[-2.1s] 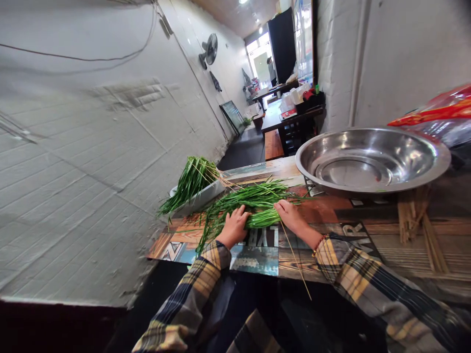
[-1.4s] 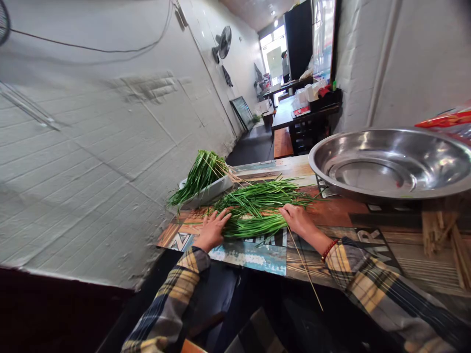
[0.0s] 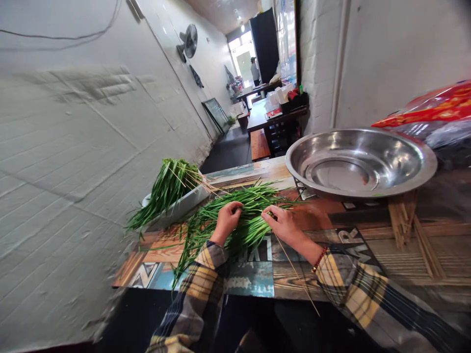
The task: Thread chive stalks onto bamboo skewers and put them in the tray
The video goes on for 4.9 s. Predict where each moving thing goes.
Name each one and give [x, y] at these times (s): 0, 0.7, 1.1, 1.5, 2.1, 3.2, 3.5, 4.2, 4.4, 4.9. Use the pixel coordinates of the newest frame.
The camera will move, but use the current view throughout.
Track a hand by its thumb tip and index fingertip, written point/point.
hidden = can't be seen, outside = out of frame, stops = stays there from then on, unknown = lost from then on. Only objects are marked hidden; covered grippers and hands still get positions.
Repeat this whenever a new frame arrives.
left hand: [239, 210]/[244, 207] [256, 213]/[259, 214] [253, 208]/[254, 209] [257, 209]/[260, 211] [257, 209]/[259, 212] [256, 210]/[258, 212] [258, 210]/[259, 213] [258, 212]/[260, 216] [258, 213]/[259, 216] [258, 215]/[261, 220]

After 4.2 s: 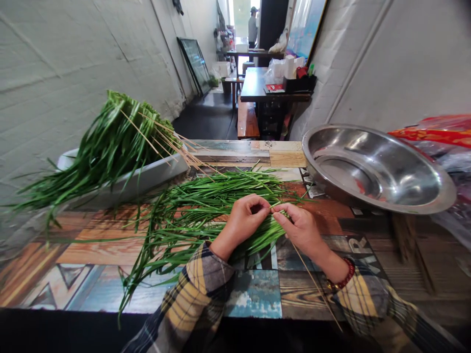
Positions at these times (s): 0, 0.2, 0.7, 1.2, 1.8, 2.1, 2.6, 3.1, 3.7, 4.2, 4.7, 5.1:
left hand: [268, 208]/[270, 213] [267, 209]/[270, 214] [269, 212]/[272, 220] [253, 203]/[255, 204] [259, 201]/[264, 200] [266, 205]/[270, 208] [267, 205]/[271, 209] [266, 206]/[271, 208] [267, 208]/[270, 212] [267, 208]/[272, 212] [252, 198]/[255, 197] [253, 201]/[255, 199]

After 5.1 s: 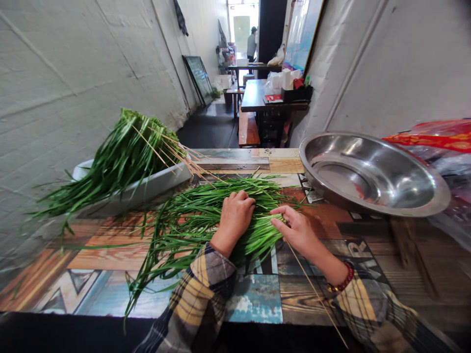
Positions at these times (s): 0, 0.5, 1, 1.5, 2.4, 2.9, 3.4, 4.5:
left hand: [253, 207]/[256, 205] [256, 205]/[258, 207] [264, 211]/[268, 213] stops

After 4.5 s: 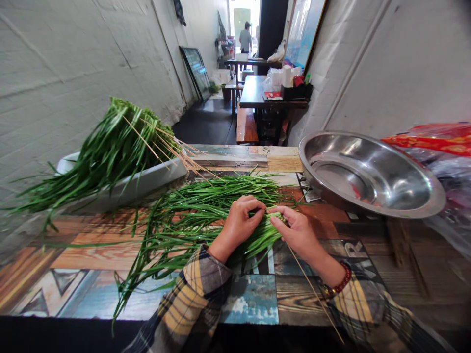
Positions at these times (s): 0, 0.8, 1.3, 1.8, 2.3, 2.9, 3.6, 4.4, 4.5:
bamboo skewer threaded with chive stalks: [261, 237] [261, 237] [259, 236] [258, 240] [255, 246] [256, 248] [259, 236] stops
left hand: [263, 210]/[268, 215] [265, 213]/[268, 218] [248, 199]/[255, 197] [257, 206]/[263, 204] [237, 194]/[233, 200] [253, 212]/[256, 210] [254, 206]/[263, 203] [259, 207]/[265, 209] [260, 208]/[265, 210]
right hand: [271, 218]/[266, 215] [270, 218]/[269, 207] [271, 220]/[271, 215] [271, 223]/[268, 218] [270, 231]/[266, 227] [269, 234]/[265, 231] [270, 219]/[266, 214] stops

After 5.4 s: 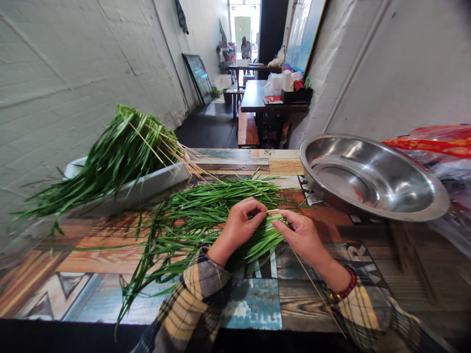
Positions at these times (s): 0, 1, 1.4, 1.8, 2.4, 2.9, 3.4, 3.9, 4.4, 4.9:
bamboo skewer threaded with chive stalks: [263, 238] [263, 240] [263, 239] [263, 240] [263, 240] [267, 241] [267, 240] [267, 233] [261, 228] [260, 228]
left hand: [265, 212]/[268, 217] [266, 214]/[269, 218] [266, 214]/[267, 217] [265, 215]/[267, 220] [270, 216]/[272, 221] [272, 218]/[274, 226] [271, 217]/[271, 226] [269, 213]/[269, 223] [262, 207]/[263, 216] [263, 205]/[263, 217]
right hand: [273, 222]/[267, 215] [275, 222]/[268, 216] [274, 222]/[268, 216] [273, 222]/[271, 211] [272, 222]/[272, 213] [277, 216]/[275, 222] [277, 215]/[273, 217] [286, 209]/[275, 213] [274, 224]/[280, 241] [274, 230]/[275, 246]

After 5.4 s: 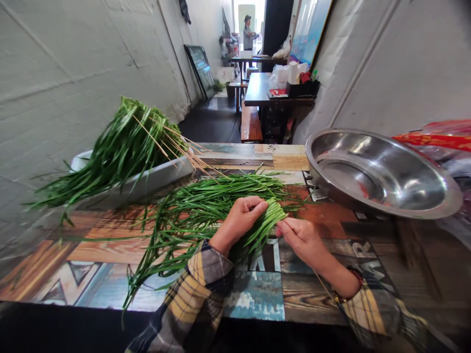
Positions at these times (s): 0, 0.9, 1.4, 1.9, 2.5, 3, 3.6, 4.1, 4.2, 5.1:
bamboo skewer threaded with chive stalks: [266, 226] [263, 234] [264, 237] [262, 246] [261, 244] [261, 243] [262, 238] stops
left hand: [271, 204]/[262, 218] [268, 211]/[269, 211] [249, 194]/[253, 193] [254, 212]/[258, 213] [247, 205]/[254, 212] [251, 209]/[253, 214] [261, 205]/[264, 207] [266, 206]/[269, 209] stops
right hand: [278, 221]/[278, 240] [274, 204]/[275, 215] [276, 211]/[276, 221] [274, 224]/[272, 232] [273, 221]/[273, 229] [274, 219]/[273, 227] [275, 215]/[269, 217] [276, 213]/[270, 215] stops

